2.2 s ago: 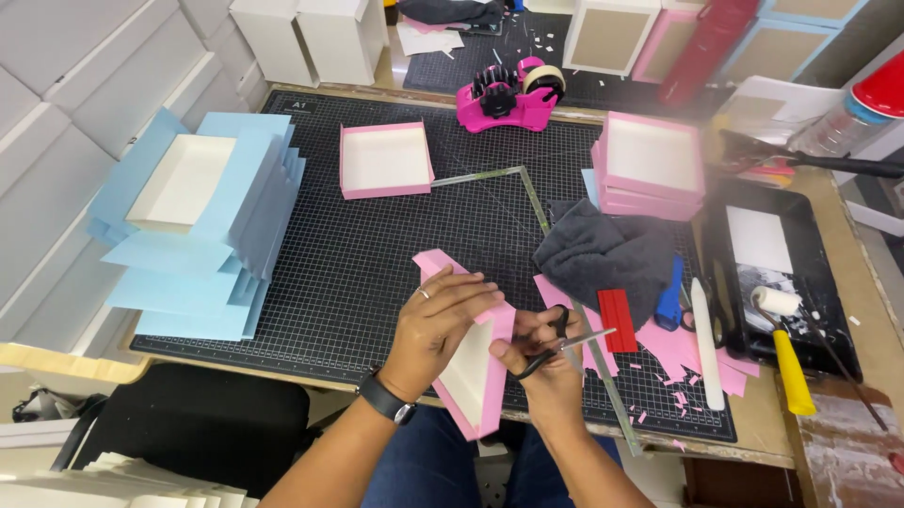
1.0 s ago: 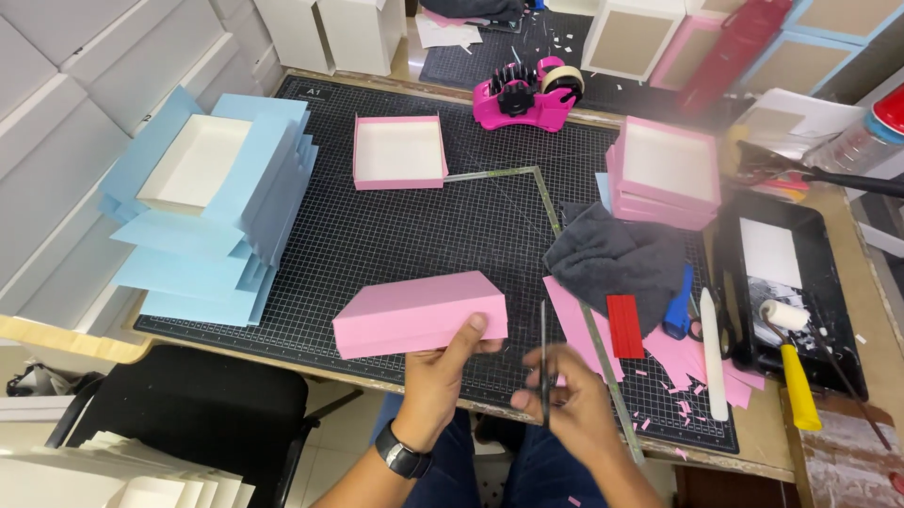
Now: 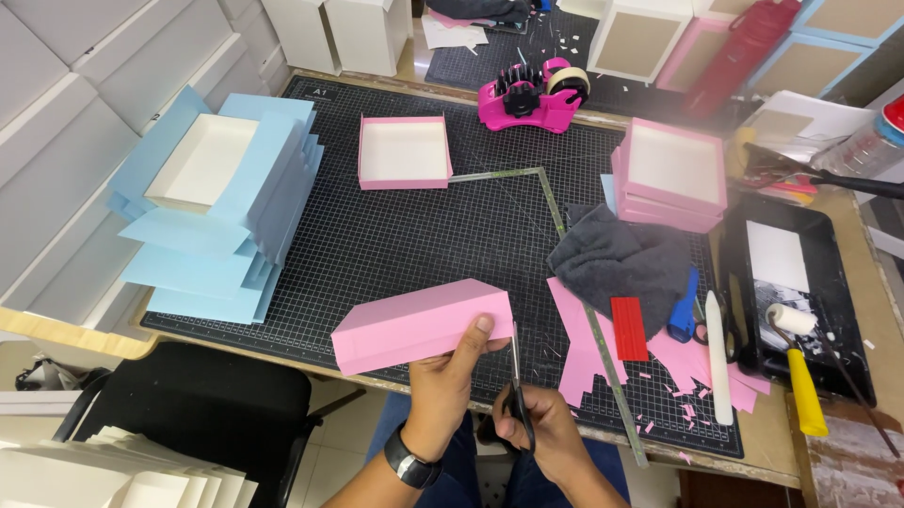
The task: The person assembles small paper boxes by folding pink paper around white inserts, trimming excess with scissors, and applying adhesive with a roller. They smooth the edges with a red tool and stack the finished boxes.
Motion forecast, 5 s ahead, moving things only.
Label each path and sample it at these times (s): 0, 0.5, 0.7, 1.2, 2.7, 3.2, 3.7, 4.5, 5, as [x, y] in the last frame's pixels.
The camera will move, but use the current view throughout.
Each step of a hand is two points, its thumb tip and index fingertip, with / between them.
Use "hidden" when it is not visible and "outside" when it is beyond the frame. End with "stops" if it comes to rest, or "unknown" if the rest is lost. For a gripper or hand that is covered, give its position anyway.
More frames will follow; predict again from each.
pink paper-covered box with white interior: [421, 323] [399, 326] [355, 313] [328, 291] [435, 297] [458, 309] [460, 315] [480, 322] [473, 325]
black-handled scissors: [517, 388] [583, 364] [651, 364] [649, 370] stops
long pink paper strip: hidden hidden hidden hidden [526, 384] [543, 418] [560, 403] [714, 329] [709, 339]
left hand: [486, 324]/[488, 308] [462, 319]/[463, 302] [419, 308]/[420, 303] [385, 322]/[377, 345] [477, 298]/[479, 311] [513, 316]/[513, 280] [523, 321]/[520, 284] [466, 329]/[476, 302] [451, 318]/[446, 277]
right hand: [495, 421]/[501, 431] [555, 381]/[587, 405] [633, 380]/[667, 390] [677, 392]/[662, 389] [492, 490]/[471, 418] [533, 409]/[519, 376] [587, 436]/[550, 418] [633, 333]/[648, 310] [501, 338]/[524, 295]

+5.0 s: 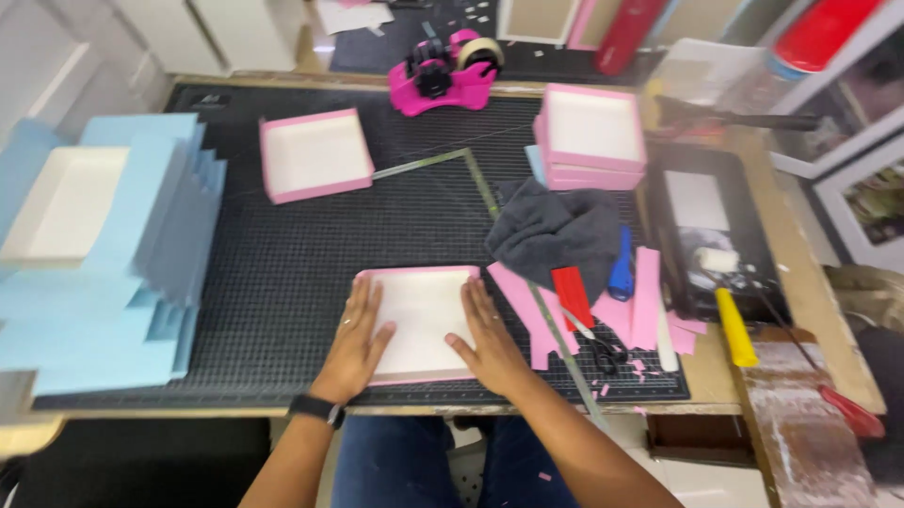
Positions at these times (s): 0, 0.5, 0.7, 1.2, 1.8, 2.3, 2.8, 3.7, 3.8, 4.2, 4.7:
yellow-handled glue roller: [729, 306] [724, 293] [736, 289] [714, 230] [737, 241] [737, 231] [728, 251] [725, 253] [716, 225] [726, 232] [717, 232]
left hand: [391, 324]/[380, 282] [463, 348]/[471, 303] [480, 348]/[473, 292] [486, 345]/[474, 291] [485, 348]/[474, 292] [483, 349]/[475, 293] [482, 351]/[473, 295] [485, 346]/[474, 291] stops
right hand: [447, 335]/[463, 286] [711, 312]/[737, 292] [738, 311]/[746, 290] [714, 245]/[714, 229] [739, 260]/[734, 249] [742, 245]/[739, 235] [740, 257]/[732, 252] [736, 255]/[727, 257] [724, 238]/[722, 233] [733, 249]/[728, 240] [726, 247]/[723, 237]

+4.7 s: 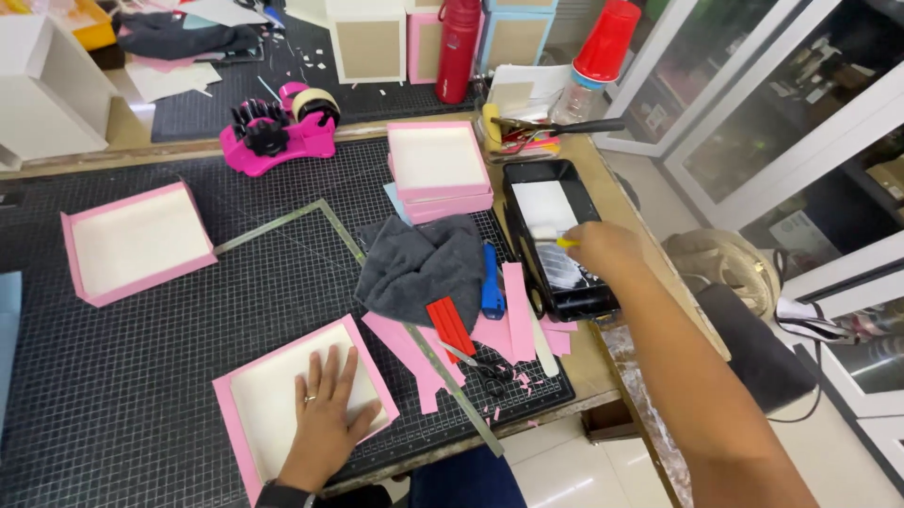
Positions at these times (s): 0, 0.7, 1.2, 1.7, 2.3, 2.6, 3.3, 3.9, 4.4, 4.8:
pink paper-covered box with white interior: [304, 401] [320, 409] [317, 405] [278, 430] [272, 436] [267, 435] [240, 439] [227, 434] stops
yellow-handled glue roller: [561, 241] [410, 385] [376, 380] [358, 395] [356, 365] [358, 363] [352, 439] [393, 430] [387, 419] [401, 422]
left hand: [376, 405]/[352, 350] [315, 355]/[297, 319] [294, 349]/[302, 343] [263, 357]/[271, 334] [248, 369]/[265, 343] [245, 370]/[261, 345] [206, 373]/[216, 349] [183, 375]/[189, 352] [179, 379]/[190, 354] [155, 386]/[157, 359]
right hand: [572, 252]/[570, 242] [442, 415]/[421, 382] [395, 406]/[376, 373] [381, 420]/[362, 386] [378, 399]/[363, 362] [380, 404]/[368, 368] [385, 470]/[364, 439] [423, 460]/[401, 425] [412, 454]/[393, 420] [428, 455]/[411, 419]

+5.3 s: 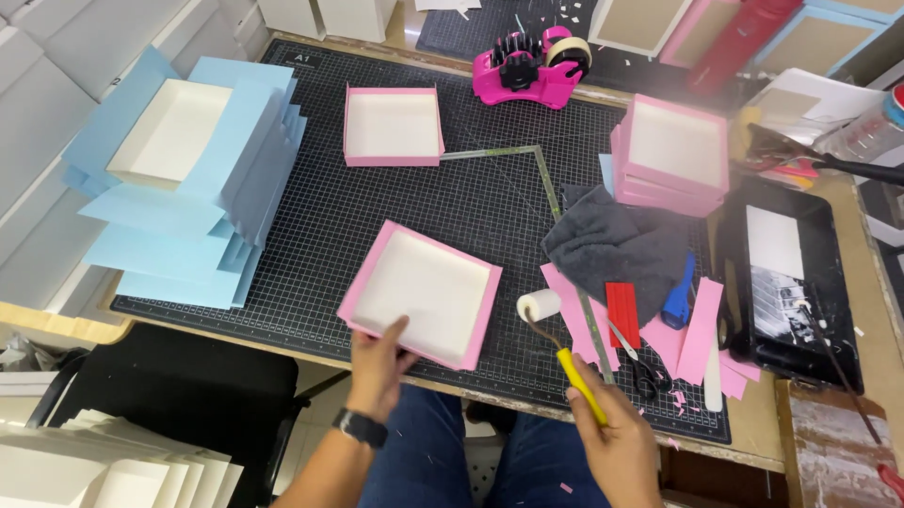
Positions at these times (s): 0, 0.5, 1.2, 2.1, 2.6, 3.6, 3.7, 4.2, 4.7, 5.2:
pink paper-covered box with white interior: [421, 295] [451, 315] [437, 324] [447, 334] [443, 327] [431, 323] stops
yellow-handled glue roller: [564, 354] [556, 354] [532, 346] [524, 301] [544, 352] [558, 360] [575, 371] [579, 356] [561, 350] [582, 356]
left hand: [403, 321]/[387, 313] [463, 282]/[463, 253] [443, 265]/[475, 254] [453, 272]/[480, 268] [441, 267]/[476, 259] [426, 263]/[463, 254] [426, 262]/[461, 254] [422, 262]/[450, 256] stops
right hand: [574, 399]/[580, 359] [569, 394]/[567, 353] [546, 380]/[541, 340] [537, 344]/[537, 308] [557, 391]/[557, 354] [578, 393]/[573, 358] [593, 404]/[587, 367] [599, 395]/[591, 359] [583, 387]/[575, 351] [598, 397]/[593, 359]

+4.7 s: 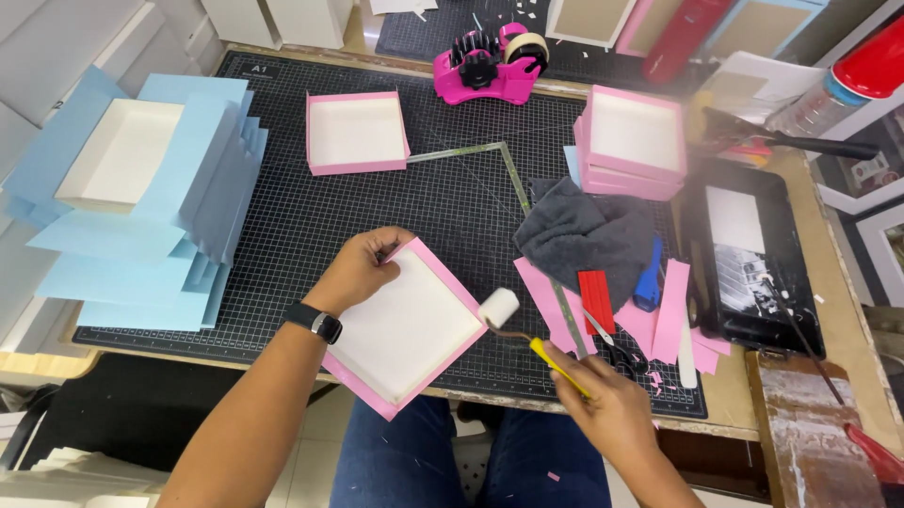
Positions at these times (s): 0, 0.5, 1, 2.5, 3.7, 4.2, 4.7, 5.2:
pink paper-covered box with white interior: [403, 326] [405, 327] [406, 331] [406, 314] [401, 216] [416, 223] [410, 215] [386, 266]
yellow-handled glue roller: [537, 344] [558, 348] [532, 363] [775, 300] [776, 333] stops
dark gray cloth: [586, 236] [586, 236] [586, 236] [586, 236] [588, 224] [564, 231] [560, 235] [571, 244]
left hand: [392, 267]/[418, 258] [392, 269]/[417, 260] [397, 270]/[421, 260] [391, 264]/[377, 232] [435, 259]/[463, 234] [452, 253]/[478, 229] [356, 218]/[289, 162] [360, 298]/[278, 280]
right hand: [562, 378]/[551, 344] [576, 387]/[568, 350] [560, 392]/[549, 358] [739, 307]/[759, 291] [570, 224]/[593, 194] [516, 266]/[534, 206] [536, 255]/[563, 198] [591, 237]/[614, 241]

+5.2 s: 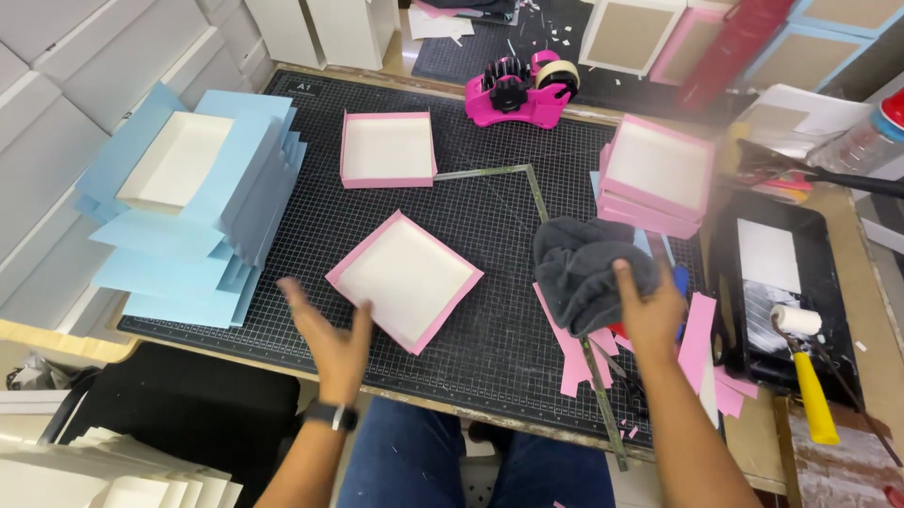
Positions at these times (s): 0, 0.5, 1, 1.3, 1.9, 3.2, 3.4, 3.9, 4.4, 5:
pink paper-covered box with white interior: [404, 281] [377, 329] [415, 301] [433, 310] [440, 324] [415, 311] [415, 310] [418, 315] [419, 313] [447, 307]
dark gray cloth: [589, 270] [648, 242] [677, 250] [625, 275] [571, 279] [551, 231] stops
red plastic smoothing tool: [619, 329] [619, 329] [619, 329] [619, 329] hidden [635, 294] [504, 324] [475, 340] [438, 377] [577, 334]
left hand: [377, 310]/[301, 288] [382, 400]/[396, 361] [401, 313]/[297, 244] [417, 315]/[315, 247] [455, 377]/[428, 295] [469, 348]/[449, 289] [471, 348]/[457, 296] [469, 327]/[455, 296] [464, 323]/[457, 295] [447, 369]/[461, 318]
right hand: [610, 265]/[633, 269] [694, 210]/[704, 194] [795, 182]/[769, 182] [617, 248]/[673, 231] [602, 270]/[587, 241] [633, 313]/[641, 300] [520, 343]/[521, 311] [488, 354]/[486, 320] [458, 390]/[449, 357] [581, 348]/[592, 317]

